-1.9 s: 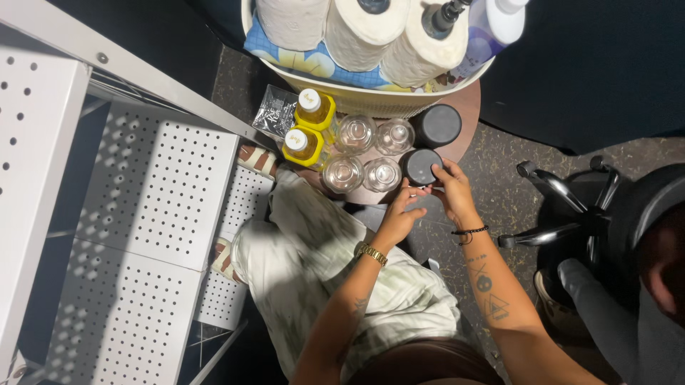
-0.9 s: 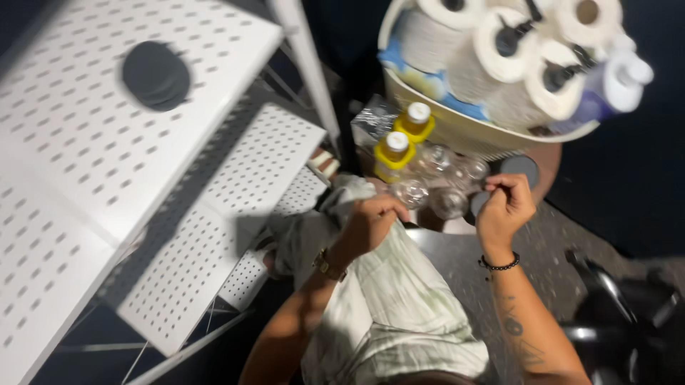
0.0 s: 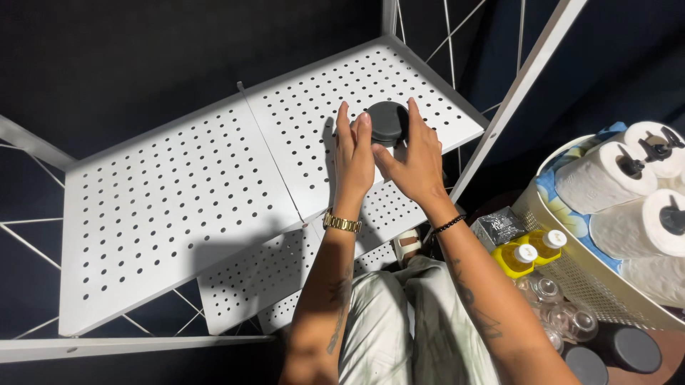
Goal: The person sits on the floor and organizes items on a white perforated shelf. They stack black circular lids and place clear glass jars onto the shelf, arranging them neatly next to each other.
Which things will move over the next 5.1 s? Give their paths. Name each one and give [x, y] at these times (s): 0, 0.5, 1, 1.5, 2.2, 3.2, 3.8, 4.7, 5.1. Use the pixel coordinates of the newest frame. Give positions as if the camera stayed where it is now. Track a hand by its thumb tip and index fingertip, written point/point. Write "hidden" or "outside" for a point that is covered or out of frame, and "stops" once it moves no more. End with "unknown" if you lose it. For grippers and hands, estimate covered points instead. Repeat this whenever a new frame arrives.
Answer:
black round lid: [386, 121] [435, 141] [569, 341] [587, 379] [586, 369] [584, 367] [584, 367] [584, 367] hidden
black round lid: hidden [379, 129] [379, 129] [379, 129] [379, 129] [379, 129] [375, 125] [515, 272] [600, 374]
left hand: [366, 114]/[345, 107] [393, 169]/[387, 129] [556, 359]/[563, 318] outside/[574, 375] outside/[562, 369] [433, 205]/[435, 197] [374, 120]/[346, 109] [506, 272]/[514, 249] outside/[600, 345]
right hand: [375, 149]/[412, 102] [424, 172]/[464, 141] [536, 350]/[603, 335] outside/[610, 381] [557, 372]/[609, 370] [510, 265]/[527, 236] [367, 151]/[401, 102] [487, 278]/[554, 245] [577, 383]/[634, 367]

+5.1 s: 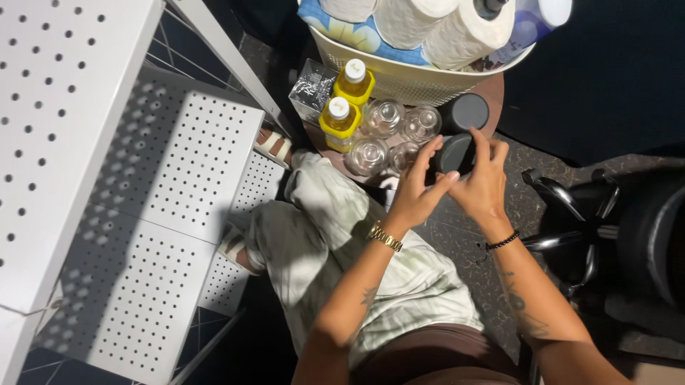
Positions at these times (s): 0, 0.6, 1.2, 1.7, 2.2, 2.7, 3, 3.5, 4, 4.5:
left hand: [456, 177]/[439, 139] [436, 147]/[421, 134] [391, 189]/[393, 185] [325, 214]/[334, 213] [250, 306]/[223, 303] [205, 311]/[194, 321] [181, 331]/[136, 353] [203, 306]/[185, 314] stops
right hand: [442, 177]/[471, 132] [436, 176]/[465, 140] [439, 171]/[468, 137] [398, 181]/[409, 142] [294, 263]/[271, 235] [241, 256]/[235, 238] [205, 277]/[169, 265] [233, 267]/[225, 248] [232, 261]/[227, 242] [230, 260]/[226, 241]

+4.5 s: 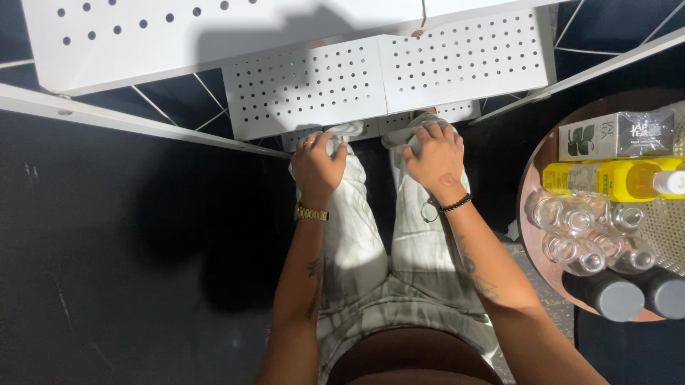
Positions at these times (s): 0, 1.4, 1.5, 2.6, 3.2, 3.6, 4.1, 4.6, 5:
left hand: [344, 146]/[331, 135] [370, 301]/[363, 308] [373, 297]/[367, 305] [302, 334]/[300, 328] [318, 189]/[322, 154] [361, 215]/[320, 177] [363, 203]/[349, 166] [382, 199]/[375, 162] [383, 199]/[380, 164]
right hand: [405, 150]/[416, 134] [480, 292]/[474, 292] [465, 304]/[456, 299] outside [488, 362]/[486, 374] [480, 232]/[500, 188] [449, 200]/[465, 167] [472, 208]/[495, 176] [465, 206]/[487, 173]

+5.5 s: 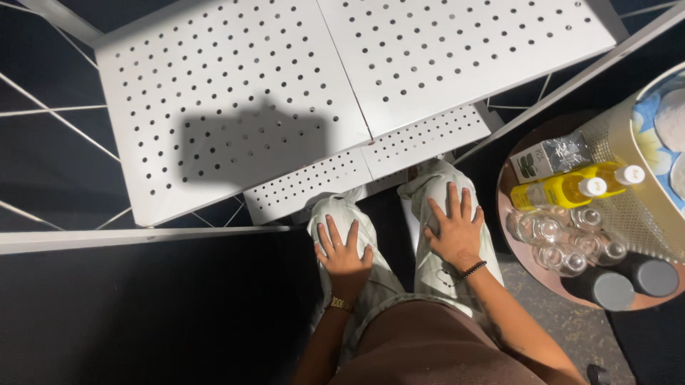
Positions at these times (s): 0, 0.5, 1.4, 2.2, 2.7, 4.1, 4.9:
left hand: [369, 249]/[356, 222] [361, 237]/[346, 208] [354, 258]/[310, 229] [325, 261]/[306, 227] [368, 249]/[364, 234] [375, 246]/[373, 233] [378, 245]/[377, 231]
right hand: [425, 230]/[429, 202] [424, 229]/[426, 201] [428, 223]/[432, 196] [433, 224]/[438, 195] [434, 225]/[438, 199] [436, 223]/[440, 198] [440, 227]/[443, 201]

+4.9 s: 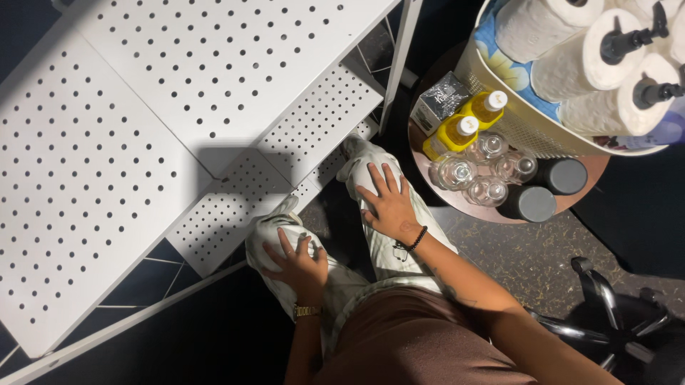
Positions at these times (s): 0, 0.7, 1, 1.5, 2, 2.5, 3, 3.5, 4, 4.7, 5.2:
black round lid: [536, 203] [536, 203] [536, 203] [536, 203] [536, 203] [536, 203] [540, 213] [552, 215] [524, 197] [332, 13] outside
purple and white bottle: [666, 128] [666, 128] [666, 128] outside outside outside outside outside outside hidden hidden
left hand: [317, 253]/[310, 241] [408, 195]/[405, 160] [573, 178]/[584, 132] [578, 197]/[597, 151] [568, 211]/[587, 161] [562, 222]/[557, 185] [547, 234]/[544, 198] [563, 243]/[557, 197] [536, 237]/[514, 173] [309, 69]/[288, 13] [293, 14]/outside
right hand: [365, 213]/[358, 188] [506, 166]/[533, 144] [646, 139]/outside outside outside [618, 183]/[635, 182] [527, 229]/[570, 212] [538, 229]/[575, 211] [522, 216]/[549, 186] [318, 56]/outside [299, 26]/outside

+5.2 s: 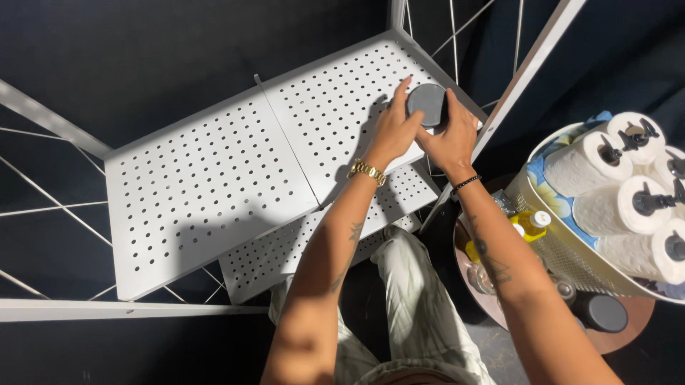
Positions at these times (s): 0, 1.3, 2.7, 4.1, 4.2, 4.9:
black round lid: hidden hidden [572, 333] [572, 333] [567, 330] [557, 336]
black round lid: [427, 105] [403, 63] [449, 111] [453, 120] stops
left hand: [419, 115]/[408, 78] [397, 86]/[391, 68] [427, 131]/[438, 95] [577, 307]/[598, 292] [574, 313]/[590, 304] [565, 335]/[569, 312]
right hand: [412, 124]/[448, 91] [408, 84]/[409, 66] [435, 129]/[490, 81] [590, 316]/[646, 314] [581, 326]/[637, 322] [548, 342]/[597, 329]

